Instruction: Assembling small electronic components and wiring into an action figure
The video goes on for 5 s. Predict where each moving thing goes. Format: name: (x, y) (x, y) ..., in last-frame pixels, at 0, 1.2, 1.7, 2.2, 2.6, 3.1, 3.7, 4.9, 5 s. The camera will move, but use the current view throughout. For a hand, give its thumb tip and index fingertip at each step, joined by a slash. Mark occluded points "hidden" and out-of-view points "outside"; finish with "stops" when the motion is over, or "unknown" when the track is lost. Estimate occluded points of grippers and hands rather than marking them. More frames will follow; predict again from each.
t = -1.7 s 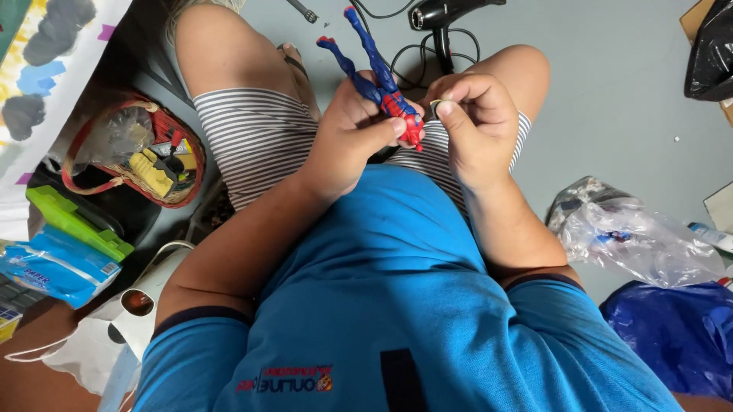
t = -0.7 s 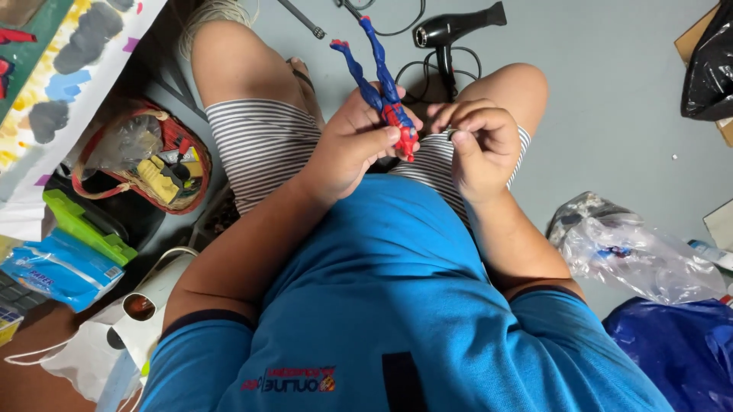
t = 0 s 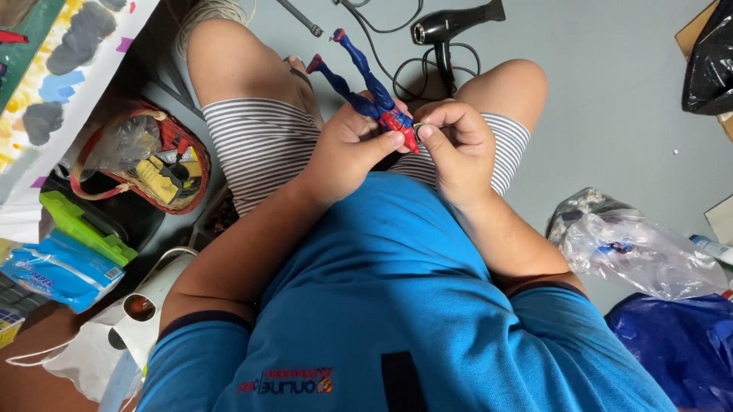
red and blue Spider-Man action figure: (380, 111) (371, 100) (365, 88) (369, 86) (399, 126) (392, 114) (404, 114) (411, 132) (411, 133)
small folded piece of gray sandpaper: (420, 129) (421, 146) (445, 111) (431, 20) (428, 31) (478, 41) (427, 94) (463, 96) (458, 99)
left hand: (400, 136)/(402, 105) (399, 118)/(397, 94) (398, 102)/(391, 78) (397, 90)/(389, 83) (367, 117)/(397, 103) (387, 88)/(412, 104) (400, 84)/(421, 83) (406, 103)/(432, 120) (405, 106)/(430, 119)
right hand: (418, 125)/(426, 124) (421, 153)/(423, 154) (453, 112)/(454, 114) (437, 24)/(438, 22) (437, 26)/(438, 26) (489, 33)/(489, 31) (424, 89)/(440, 90) (468, 89)/(475, 90) (462, 99)/(468, 97)

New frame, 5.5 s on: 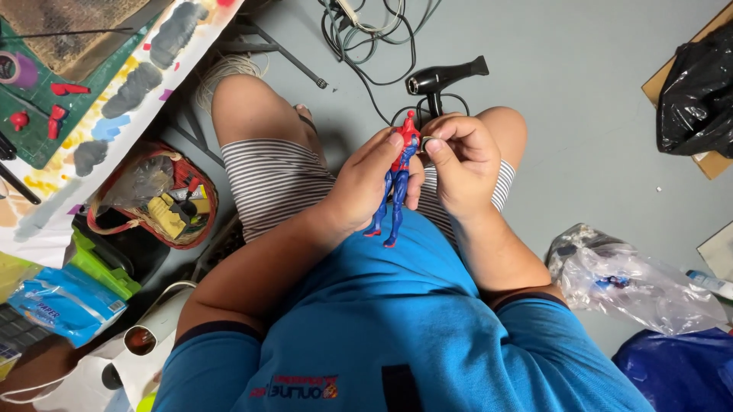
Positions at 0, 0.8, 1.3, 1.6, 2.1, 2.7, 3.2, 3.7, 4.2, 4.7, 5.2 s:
red and blue Spider-Man action figure: (400, 168) (402, 169) (403, 169) (403, 168) (410, 158) (411, 159) (412, 154) (412, 153) (411, 157) (414, 153) (407, 168)
small folded piece of gray sandpaper: (427, 142) (420, 144) (423, 139) (421, 142) (433, 138) (435, 140) (428, 151) (428, 151) (427, 157) (429, 152) (457, 146)
left hand: (398, 136)/(421, 154) (401, 140)/(414, 147) (404, 145)/(415, 146) (402, 144)/(413, 145) (404, 151)/(411, 137) (409, 153)/(413, 136) (414, 156)/(416, 141) (414, 158)/(418, 146) (412, 154)/(416, 146) (414, 158)/(418, 147) (406, 152)/(419, 156)
right hand: (431, 139)/(439, 140) (421, 140)/(429, 139) (424, 137)/(433, 136) (423, 140)/(433, 140) (434, 139)/(444, 132) (434, 141)/(443, 128) (433, 145)/(443, 143) (431, 146)/(442, 144) (430, 149)/(442, 147) (425, 147)/(439, 146) (457, 143)/(468, 136)

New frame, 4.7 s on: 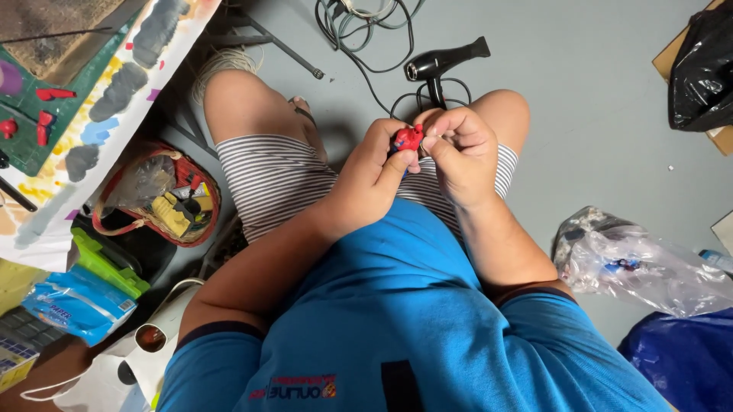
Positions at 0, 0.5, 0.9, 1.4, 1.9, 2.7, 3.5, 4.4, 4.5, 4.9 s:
red and blue Spider-Man action figure: (407, 144) (399, 160) (405, 166) stops
small folded piece of gray sandpaper: (424, 142) (452, 134) (447, 144) (428, 149) (426, 153) stops
left hand: (407, 149)/(411, 138) (397, 143)/(411, 147) (402, 151)/(414, 151) stops
right hand: (419, 137)/(434, 135) (452, 132)/(463, 124) (451, 148)/(459, 139) (435, 147)/(443, 143) (428, 149)/(439, 145) (421, 151)/(437, 148) (424, 152)/(439, 148) (421, 151)/(437, 149) (423, 152)/(438, 150) (417, 154)/(435, 151)

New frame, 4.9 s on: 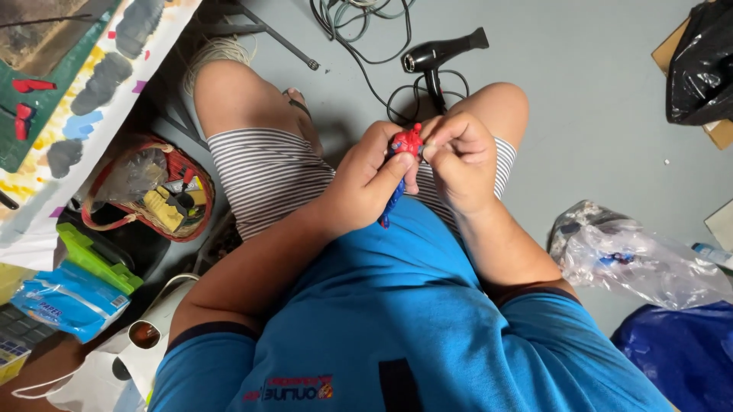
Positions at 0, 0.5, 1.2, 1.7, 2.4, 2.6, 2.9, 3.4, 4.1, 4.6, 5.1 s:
left hand: (406, 151)/(412, 147) (406, 151)/(414, 148) (405, 152)/(414, 149) (401, 149)/(412, 147) (404, 150)/(412, 147) (402, 149)/(411, 145) (395, 143)/(409, 148) (392, 140)/(409, 150) (398, 140)/(412, 151) stops
right hand: (414, 149)/(432, 147) (421, 146)/(438, 146) (422, 148)/(439, 146) (414, 149)/(433, 147) (419, 145)/(434, 144) (413, 143)/(430, 141) (424, 145)/(438, 138) (424, 145)/(436, 138) (418, 147)/(429, 147) (420, 142)/(432, 140) (427, 142)/(437, 141)

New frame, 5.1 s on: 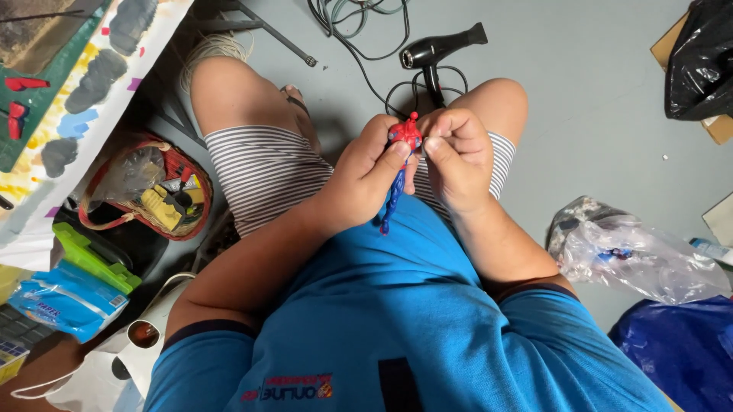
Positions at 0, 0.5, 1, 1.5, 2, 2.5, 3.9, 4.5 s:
red and blue Spider-Man action figure: (400, 165) (398, 167) (400, 168) (399, 166) (400, 165) (402, 154) (332, 110) (327, 104)
small folded piece of gray sandpaper: (426, 143) (425, 141) (421, 148) (425, 146) (425, 140) (437, 129) hidden hidden
left hand: (402, 140)/(414, 144) (401, 142)/(414, 145) (405, 146)/(414, 145) (405, 144)/(417, 146) (402, 139)/(417, 144) (403, 134)/(416, 134) (316, 65)/(342, 83) (330, 71)/(331, 87)
right hand: (428, 139)/(437, 137) (425, 141)/(434, 137) (418, 144)/(432, 139) (424, 143)/(434, 139) (422, 139)/(433, 137) (438, 129)/(446, 128) outside outside

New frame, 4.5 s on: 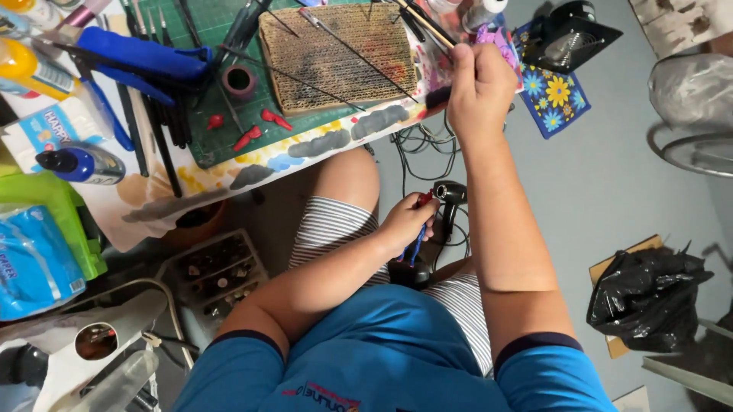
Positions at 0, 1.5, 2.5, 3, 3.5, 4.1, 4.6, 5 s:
red and blue Spider-Man action figure: (421, 220) (427, 217) (477, 276) (482, 279) (484, 274) (494, 264) (488, 288) (495, 280)
thin black rod with a red-tipped metal clip: (360, 56) hidden (539, 291) (530, 293) (532, 297) (510, 316) (513, 260) (520, 301)
left hand: (439, 201)/(431, 211) (436, 206)/(441, 201) (485, 248)/(509, 266) (489, 256)/(511, 265) (495, 257)/(504, 260) (500, 261)/(501, 255) (498, 266)/(505, 277) (503, 269)/(505, 272)
right hand: (462, 47)/(464, 73) (403, 81)/(378, 62) (554, 290)/(560, 295) (533, 284)/(540, 289) (540, 289)/(533, 287) (528, 299)/(522, 292) (539, 275)/(527, 273) (541, 298)/(524, 289)

